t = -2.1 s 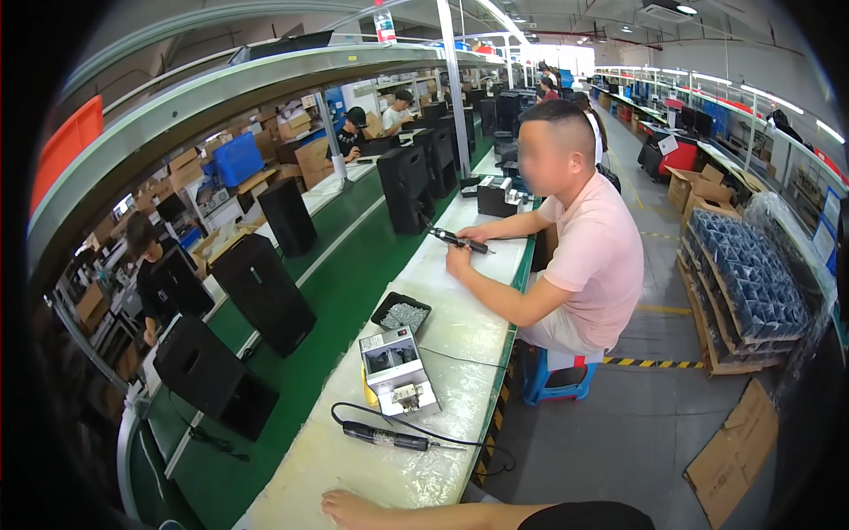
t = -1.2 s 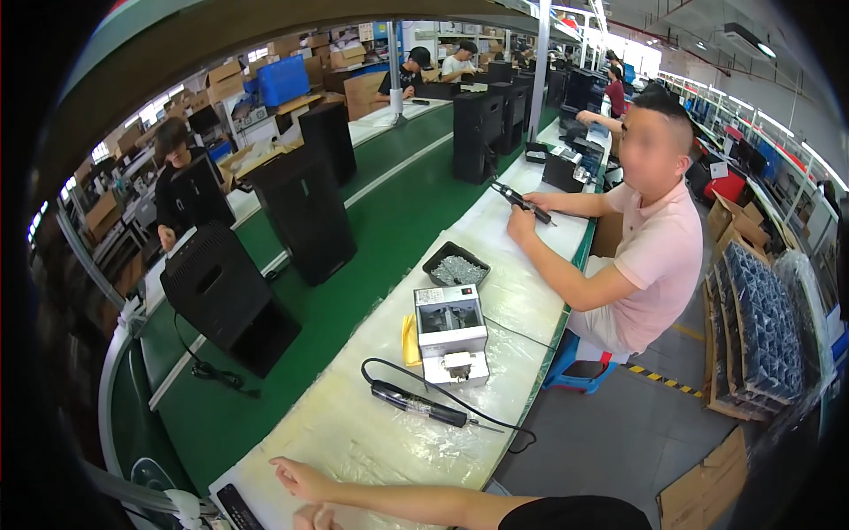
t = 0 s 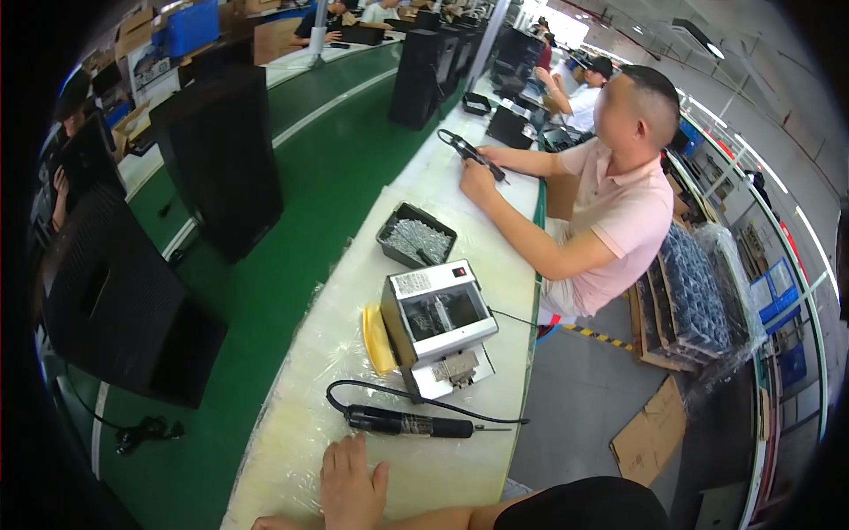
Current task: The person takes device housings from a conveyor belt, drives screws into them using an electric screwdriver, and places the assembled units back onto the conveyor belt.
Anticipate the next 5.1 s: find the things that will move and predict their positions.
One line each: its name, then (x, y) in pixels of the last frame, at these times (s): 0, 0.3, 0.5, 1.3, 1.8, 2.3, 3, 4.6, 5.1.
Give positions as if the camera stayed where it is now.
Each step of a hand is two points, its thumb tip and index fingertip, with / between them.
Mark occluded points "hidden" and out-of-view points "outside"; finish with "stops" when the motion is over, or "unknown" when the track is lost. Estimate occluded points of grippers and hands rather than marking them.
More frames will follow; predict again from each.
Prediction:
left hand: (375, 468)/(356, 440) (375, 469)/(355, 442) (372, 469)/(351, 441) (342, 476)/(322, 450) (336, 465)/(323, 444) (346, 486)/(325, 461) (252, 498)/(246, 481) (263, 469)/(262, 458) (270, 471)/(264, 463)
right hand: (252, 515)/(254, 518) (247, 520)/(249, 523) (250, 521)/(253, 525) outside outside outside (255, 518)/(239, 524) unknown

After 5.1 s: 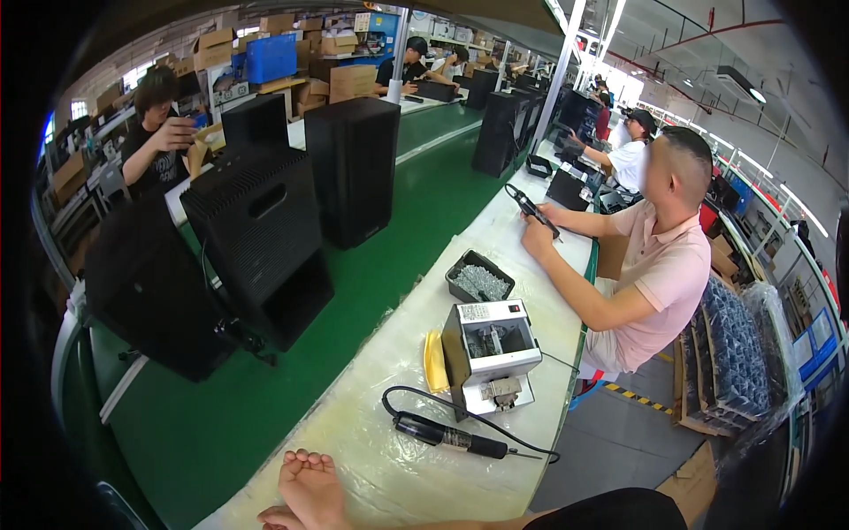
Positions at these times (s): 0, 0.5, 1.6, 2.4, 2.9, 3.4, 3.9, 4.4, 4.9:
black corded electric screwdriver: (451, 437) (451, 437) (451, 437) (451, 437) (451, 437) (451, 437) (474, 445) (582, 348) (600, 408)
black vented device housing: (157, 291) (157, 291) (177, 282) (172, 381) outside outside outside outside outside
left hand: (303, 461)/(299, 453) (301, 458)/(299, 454) (155, 189)/(139, 185) (86, 403)/(115, 446) unknown

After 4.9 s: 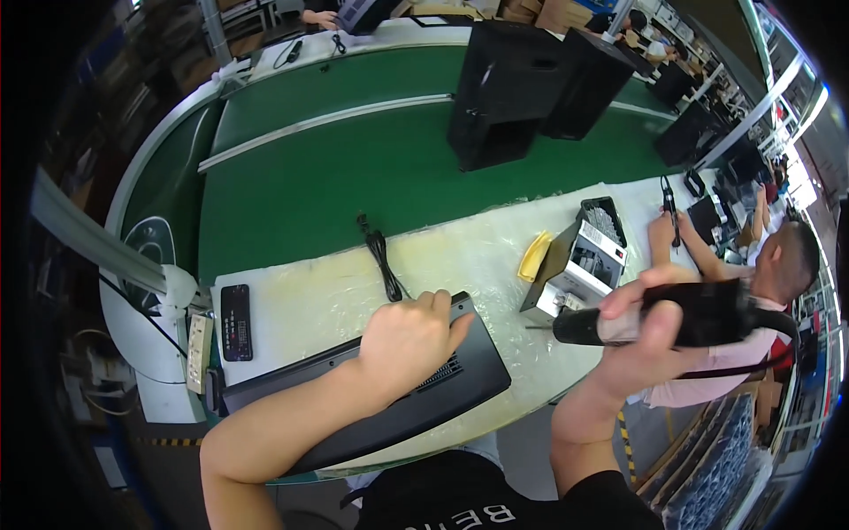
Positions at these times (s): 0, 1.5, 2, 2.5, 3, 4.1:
black corded electric screwdriver: (653, 318) (658, 285) (639, 308) (377, 389) (258, 356) (645, 282)
black vented device housing: (378, 391) (378, 382) (371, 379) (358, 399) (353, 403) (357, 371)
left hand: (463, 322)/(434, 318) (455, 313)/(429, 310) (373, 363)/(364, 320) (341, 384)/(318, 352) (347, 384)/(324, 355) (200, 364)/(222, 386)
right hand: (664, 297)/(706, 252) (656, 264)/(681, 261) (637, 292)/(664, 283) (289, 487)/(435, 134) (226, 386)/(232, 201) (645, 258)/(661, 260)

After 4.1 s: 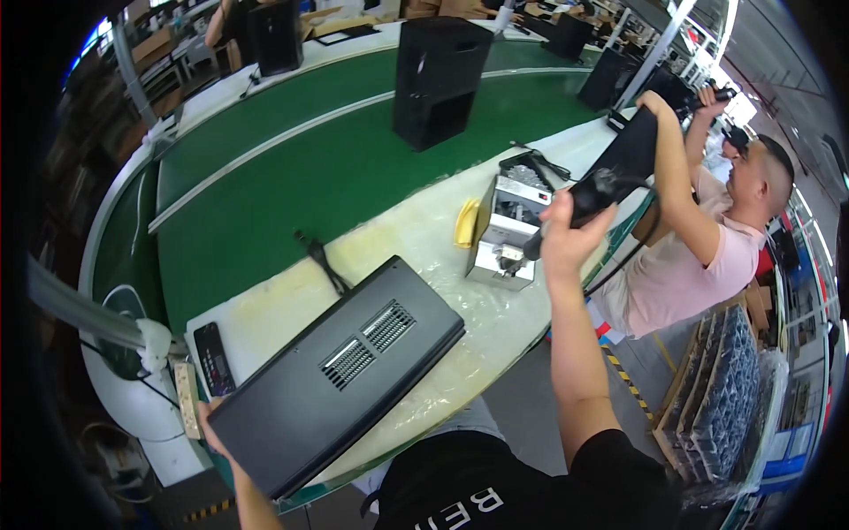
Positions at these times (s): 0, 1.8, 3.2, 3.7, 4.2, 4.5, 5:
black corded electric screwdriver: (573, 215) outside (562, 184) (265, 178) (250, 182) (252, 184) (585, 215)
black vented device housing: (337, 375) (394, 282) (352, 319) (338, 335) (341, 338) (343, 338) (347, 319)
left hand: (194, 400)/(217, 416) (437, 188)/(385, 172) (337, 308)/(298, 294) (341, 313)/(300, 292) (341, 313)/(299, 289) (338, 314)/(299, 293) (255, 406)/(243, 388)
right hand: (563, 192)/(582, 190) outside (593, 150)/(598, 101) (232, 178)/(264, 129) (219, 202)/(245, 159) (218, 204)/(242, 151) (577, 194)/(594, 192)

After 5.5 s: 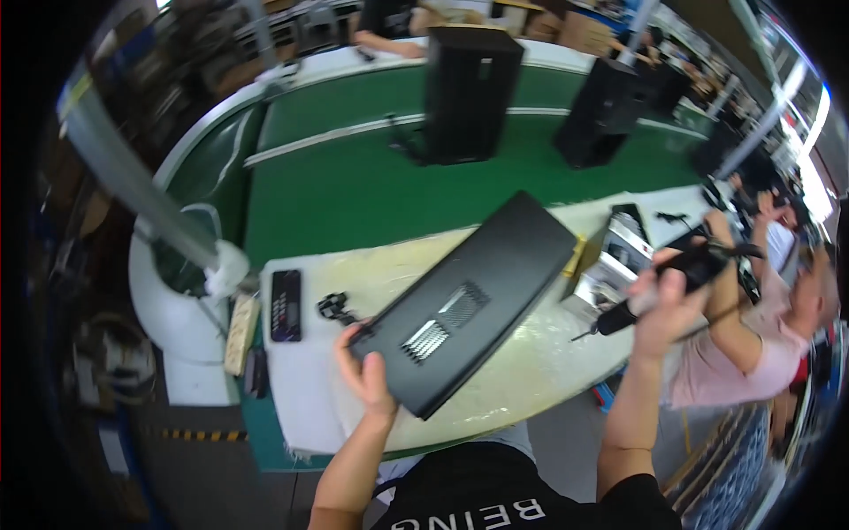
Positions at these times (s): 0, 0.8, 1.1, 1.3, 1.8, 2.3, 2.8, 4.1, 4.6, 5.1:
black corded electric screwdriver: (659, 288) (359, 246) (346, 243) (337, 222) (685, 273) (653, 284) (361, 273) (638, 264) (592, 247) (591, 235)
black vented device housing: (462, 302) (436, 323) (435, 324) (451, 315) (465, 301) (454, 303) (448, 332) (439, 277) (389, 181) (426, 112)
left hand: (373, 355)/(353, 326) (382, 351)/(362, 326) (383, 352)/(365, 328) (381, 351)/(364, 326) (356, 354)/(344, 326) (360, 354)/(344, 326) (386, 353)/(364, 325) (328, 313)/(344, 301) (345, 244)/(356, 234) (377, 105)/(377, 99)
right hand: (675, 269)/(680, 246) (313, 290)/(366, 134) (298, 295)/(348, 142) (292, 281)/(325, 177) (683, 249)/(700, 250) (667, 259)/(685, 237) (314, 306)/(385, 137) (687, 235)/(676, 189) (617, 226)/(611, 205) (603, 219)/(602, 204)

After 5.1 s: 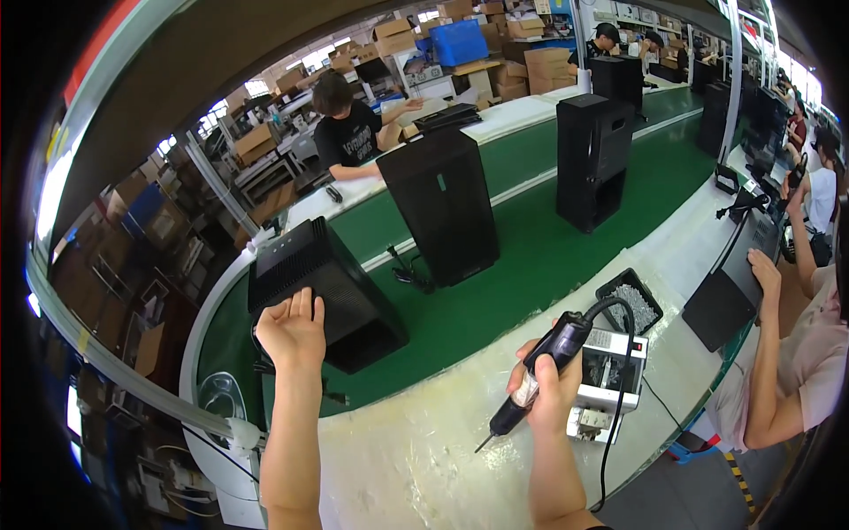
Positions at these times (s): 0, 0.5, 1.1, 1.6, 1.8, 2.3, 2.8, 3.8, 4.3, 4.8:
black corded electric screwdriver: (539, 375) (539, 370) (558, 363) (575, 372) (589, 380) (644, 420) (628, 405) (369, 333) (334, 336) (621, 403)
black vented device housing: (442, 208) (444, 208) (484, 246) (443, 299) (423, 358) (398, 475) (395, 482) (430, 479) (418, 468) (418, 469)
left hand: (286, 306)/(291, 295) (441, 191)/(423, 158) (496, 173)/(468, 205) (362, 239)/(368, 281) (295, 354)/(326, 387) (258, 462)/(285, 476) (413, 421)/(390, 391) (441, 420)/(415, 400) (429, 417)/(404, 405) (434, 411)/(410, 400)
right hand: (545, 356)/(556, 323) (539, 351)/(551, 325) (566, 336)/(569, 327) (592, 341)/(592, 318) (616, 350)/(614, 319) (649, 398)/(687, 370) (616, 394)/(659, 375) (331, 331)/(360, 289) (306, 339)/(335, 269) (599, 387)/(639, 366)

